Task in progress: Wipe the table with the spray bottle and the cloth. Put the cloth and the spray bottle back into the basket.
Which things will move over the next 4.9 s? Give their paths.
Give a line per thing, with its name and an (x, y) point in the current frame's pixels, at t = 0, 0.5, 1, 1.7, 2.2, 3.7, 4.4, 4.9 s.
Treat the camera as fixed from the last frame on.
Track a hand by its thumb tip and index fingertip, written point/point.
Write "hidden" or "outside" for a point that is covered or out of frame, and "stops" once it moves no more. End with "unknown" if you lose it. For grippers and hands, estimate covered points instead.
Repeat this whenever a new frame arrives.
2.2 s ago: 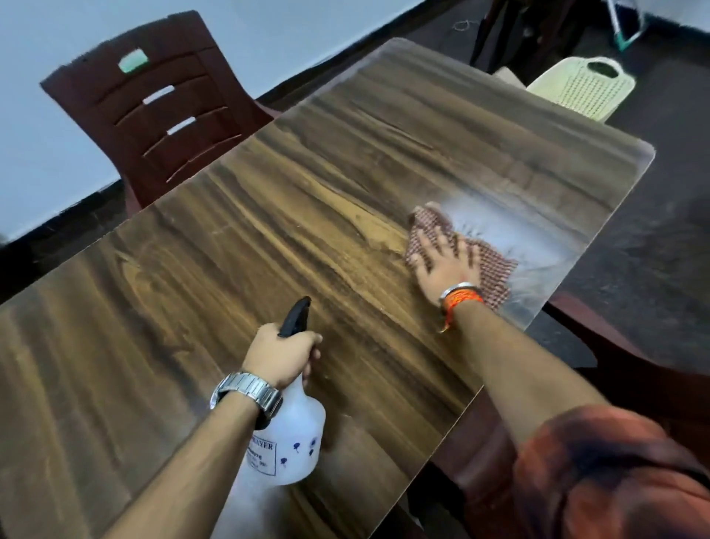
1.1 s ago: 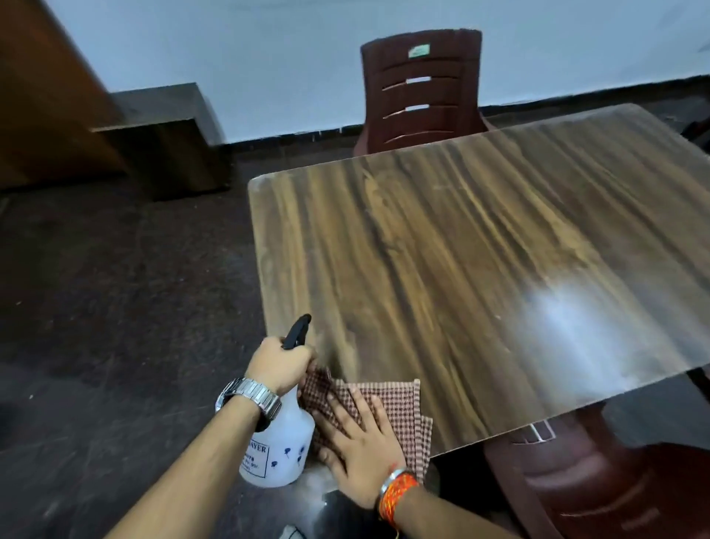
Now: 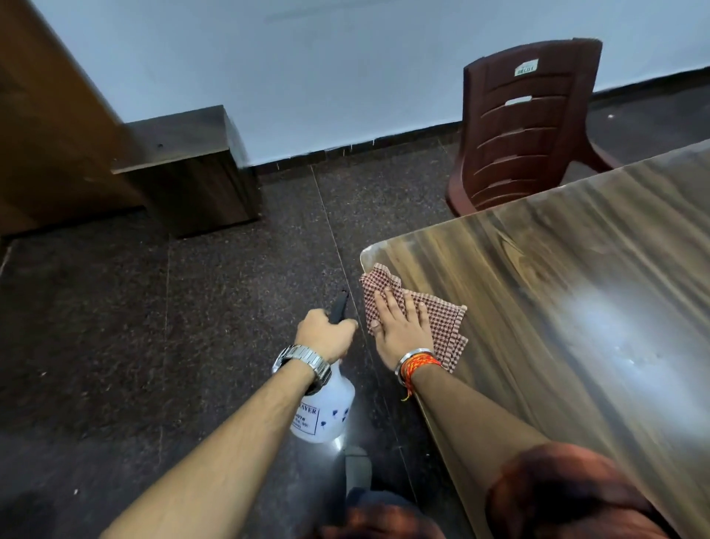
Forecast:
white spray bottle with black nozzle: (324, 400) (282, 250) (323, 129) outside outside outside outside outside
red checkered cloth: (415, 317) (407, 242) (426, 116) (508, 18) (596, 28) outside outside outside
left hand: (354, 321)/(349, 336) (322, 207)/(316, 219) (367, 102)/(361, 114) outside outside outside outside outside
right hand: (378, 319)/(379, 290) (381, 213)/(384, 218) (416, 96)/(421, 97) outside outside outside outside outside

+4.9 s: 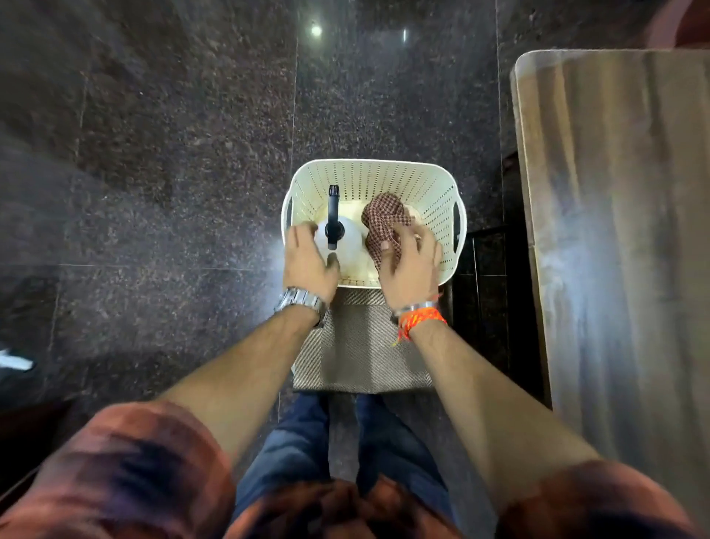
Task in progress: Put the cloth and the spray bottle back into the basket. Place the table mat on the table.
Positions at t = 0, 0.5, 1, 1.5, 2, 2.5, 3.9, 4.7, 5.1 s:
grey-brown woven table mat: (361, 345) (375, 336) (395, 349) (627, 527) outside outside outside outside outside
left hand: (331, 257)/(315, 232) (339, 358)/(308, 351) (411, 380)/(402, 369) (697, 501)/outside outside outside outside outside outside
right hand: (388, 248)/(395, 230) (419, 362)/(443, 344) (425, 361)/(413, 354) outside outside outside outside outside outside

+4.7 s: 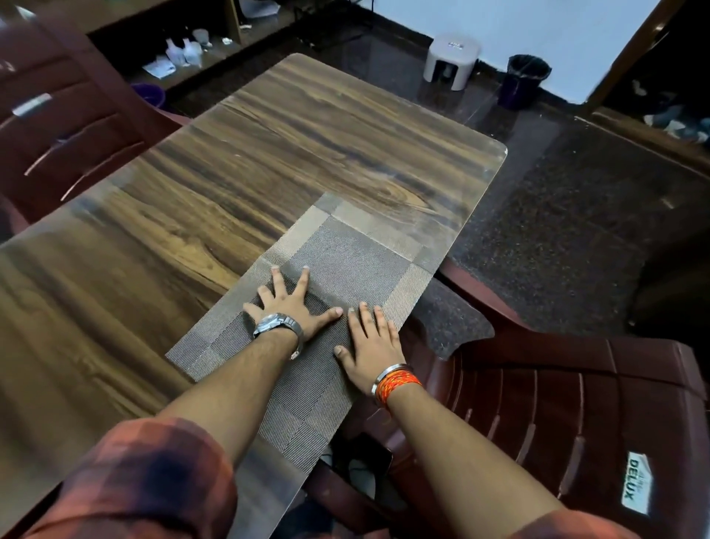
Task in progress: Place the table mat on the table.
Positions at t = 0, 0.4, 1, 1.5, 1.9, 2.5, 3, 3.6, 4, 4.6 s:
grey-brown woven table mat: (313, 322) (321, 309) (310, 316) stops
left hand: (344, 308)/(307, 267) (246, 358)/(205, 327) outside outside outside outside outside outside outside outside
right hand: (338, 343)/(351, 307) (259, 362)/(261, 326) outside outside outside outside outside outside outside outside

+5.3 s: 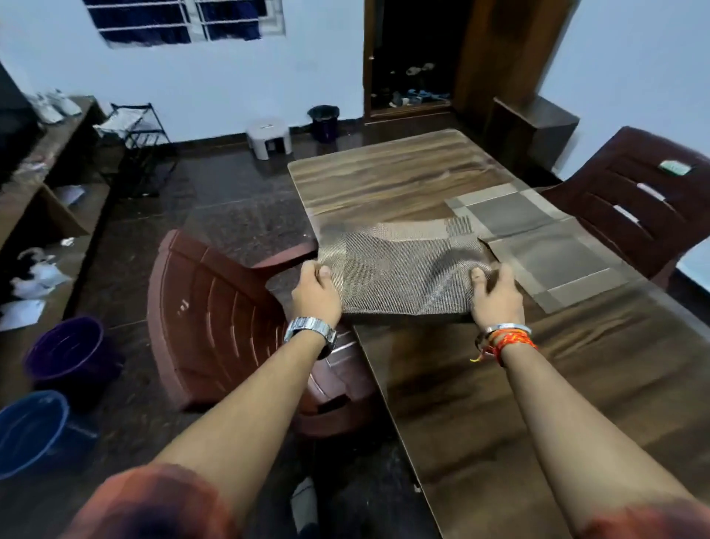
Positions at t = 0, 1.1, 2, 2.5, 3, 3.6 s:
grey-brown woven table mat: (402, 278) (401, 306) (402, 295) (401, 288) stops
left hand: (323, 267)/(326, 271) (381, 297)/(370, 274) (407, 314)/(381, 275) (404, 309)/(378, 271) (402, 312)/(378, 271) (403, 306)/(377, 271)
right hand: (477, 270)/(488, 276) (392, 282)/(403, 265) (388, 279)/(397, 260) (386, 274)/(395, 255) (388, 276)/(412, 261) (401, 268)/(441, 251)

